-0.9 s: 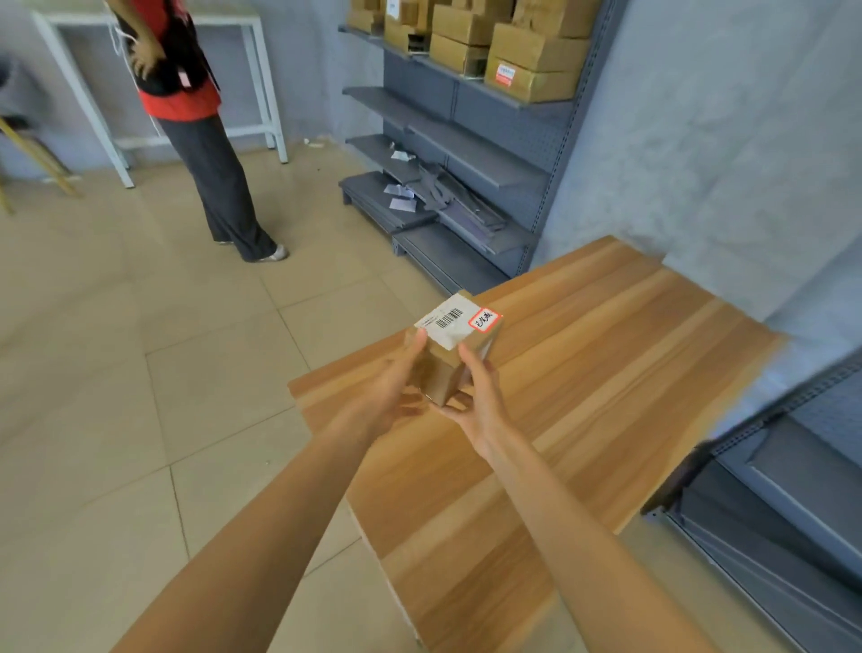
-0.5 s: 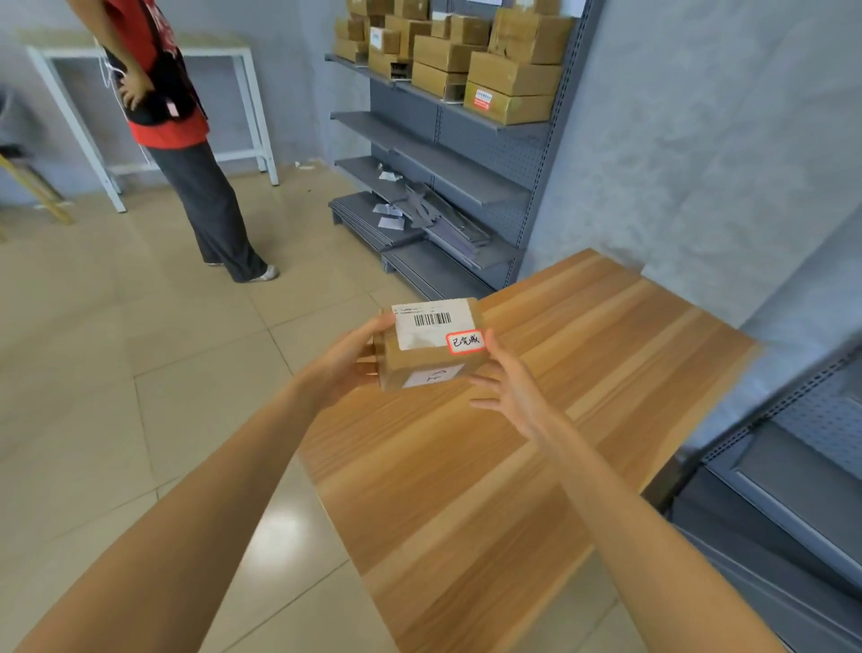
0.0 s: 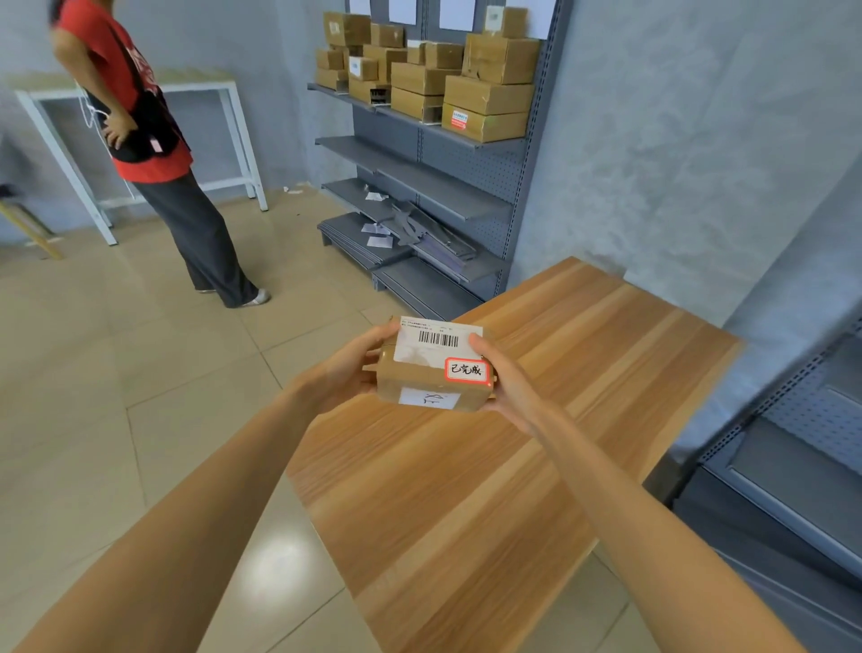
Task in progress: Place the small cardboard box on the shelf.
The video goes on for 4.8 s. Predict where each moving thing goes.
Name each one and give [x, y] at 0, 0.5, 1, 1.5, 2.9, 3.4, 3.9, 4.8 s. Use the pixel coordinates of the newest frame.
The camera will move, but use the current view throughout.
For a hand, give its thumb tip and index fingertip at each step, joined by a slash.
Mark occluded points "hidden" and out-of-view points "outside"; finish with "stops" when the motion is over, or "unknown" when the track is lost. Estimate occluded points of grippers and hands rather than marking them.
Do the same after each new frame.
small cardboard box with barcode label: [435, 365] [507, 313] [611, 285] outside outside outside outside outside
left hand: [401, 323]/[418, 345] [438, 293]/[421, 275] [518, 269]/[504, 241] [756, 276]/[752, 236] outside outside outside outside
right hand: [466, 339]/[451, 345] [543, 281]/[520, 301] [657, 257]/[625, 285] outside outside outside outside outside

